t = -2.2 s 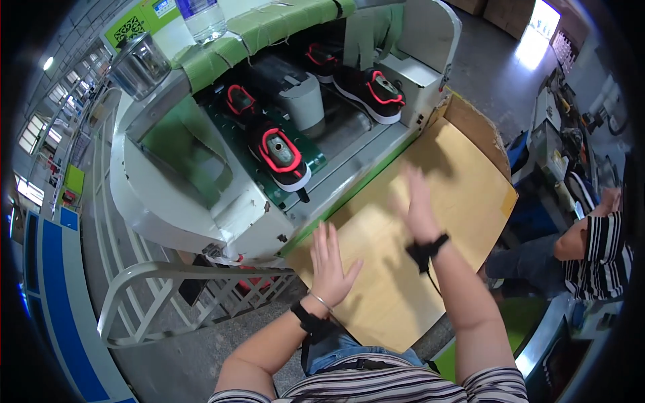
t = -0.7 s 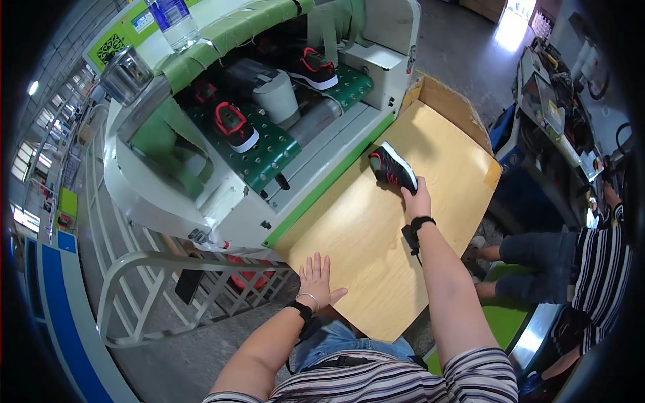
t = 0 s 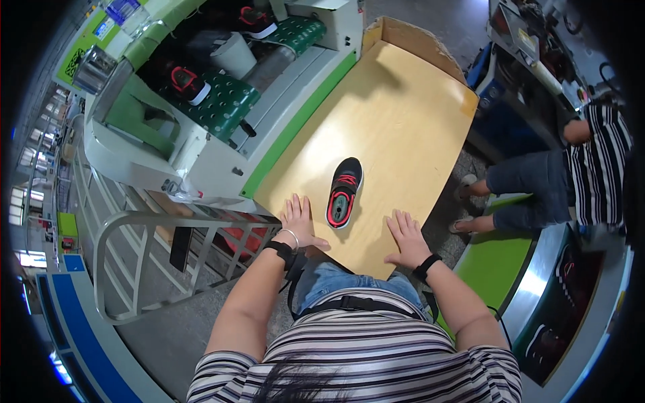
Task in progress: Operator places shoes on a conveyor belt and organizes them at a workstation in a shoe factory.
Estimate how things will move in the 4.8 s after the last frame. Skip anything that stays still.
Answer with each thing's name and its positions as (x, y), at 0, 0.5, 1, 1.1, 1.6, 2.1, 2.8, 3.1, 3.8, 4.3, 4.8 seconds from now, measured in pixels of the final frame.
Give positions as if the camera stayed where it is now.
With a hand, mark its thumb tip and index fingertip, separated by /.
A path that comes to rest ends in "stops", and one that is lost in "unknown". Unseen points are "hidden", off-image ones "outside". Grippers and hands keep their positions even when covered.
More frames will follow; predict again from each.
black sneaker with red trim: (345, 192) (340, 189) (332, 191) (331, 191) (313, 195) (288, 204) (284, 159) (209, 88) (199, 80) stops
black sneaker with red trim: hidden hidden hidden hidden (329, 124) (329, 124) (347, 134) (295, 33) (255, 24) stops
left hand: (325, 244)/(303, 197) (344, 209)/(327, 181) (333, 206)/(322, 188) (332, 206)/(321, 188) (315, 208)/(303, 196) (308, 229)/(272, 209) (294, 181)/(273, 159) (236, 95)/(190, 95) (336, 235)/(321, 208) stops

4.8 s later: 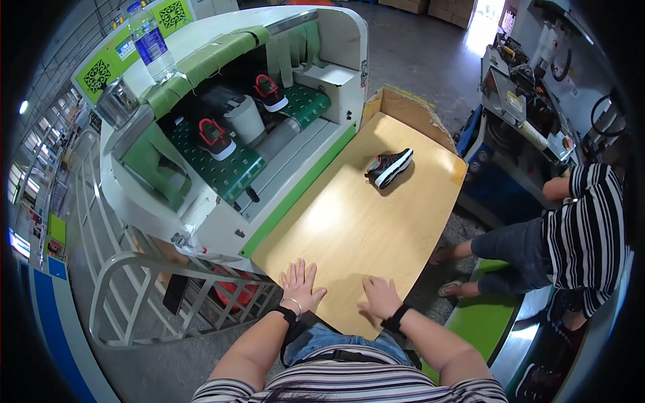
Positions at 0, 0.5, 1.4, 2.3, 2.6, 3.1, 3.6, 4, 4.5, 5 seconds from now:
black sneaker with red trim: (390, 168) (390, 168) (364, 269) (357, 272) (362, 271) (367, 272) (372, 271) (396, 260) (380, 271) (373, 276)
black sneaker with red trim: hidden hidden hidden hidden (387, 174) (387, 174) (367, 208) (382, 224) (359, 295) (354, 300)
right hand: (359, 310)/(365, 280) (371, 202)/(383, 181) (377, 285)/(369, 266) (348, 283)/(351, 263) (354, 282)/(357, 259) (370, 290)/(372, 270) (371, 295)/(379, 275) (382, 282)/(401, 263) (378, 291)/(388, 268) (373, 293)/(382, 268)

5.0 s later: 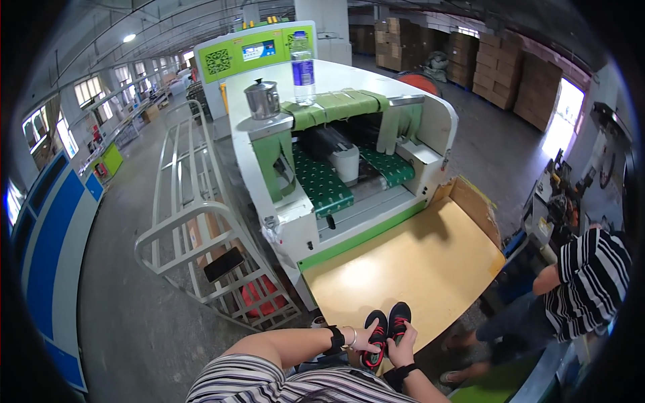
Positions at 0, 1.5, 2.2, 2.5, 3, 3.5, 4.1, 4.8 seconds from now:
black sneaker with red trim: (399, 322) (404, 329) (408, 155) (387, 148) stops
black sneaker with red trim: (374, 339) (375, 342) (375, 342) (375, 342) (376, 333) (399, 328) (404, 326) (427, 263)
black sneaker with red trim: hidden (458, 240) (349, 170) (338, 166) stops
black sneaker with red trim: hidden hidden hidden hidden hidden (459, 249) (459, 249) (389, 214)
left hand: (380, 352)/(374, 317) (443, 258)/(448, 231) (354, 202)/(327, 178) (344, 196)/(322, 175) (351, 322)/(346, 296) (349, 322)/(345, 297) (396, 252)/(383, 232) (382, 236)/(367, 221)
right hand: (390, 342)/(406, 323) (384, 350)/(408, 338) (410, 193)/(426, 172) (397, 202)/(407, 178) (367, 349)/(377, 328) (393, 345)/(405, 327) (395, 345)/(407, 330) (425, 292)/(443, 282)

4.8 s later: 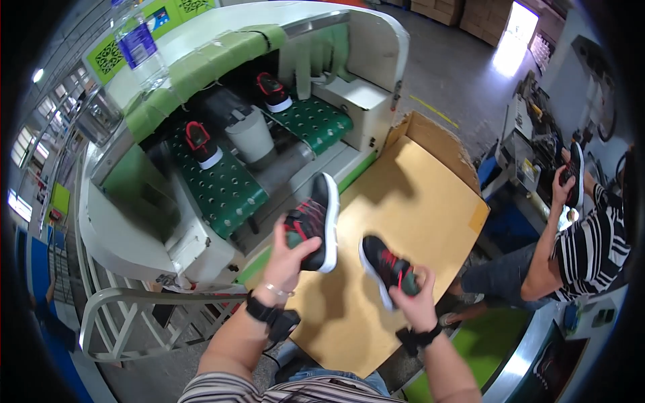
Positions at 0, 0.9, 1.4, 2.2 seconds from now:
black sneaker with red trim: (388, 269) (284, 122) stops
black sneaker with red trim: (314, 224) (201, 189) stops
left hand: (318, 241)/(295, 213) (329, 336)/(320, 301) unknown
right hand: (392, 291)/(415, 269) (369, 373)/(382, 335) (365, 369)/(382, 330) (363, 352)/(379, 322)

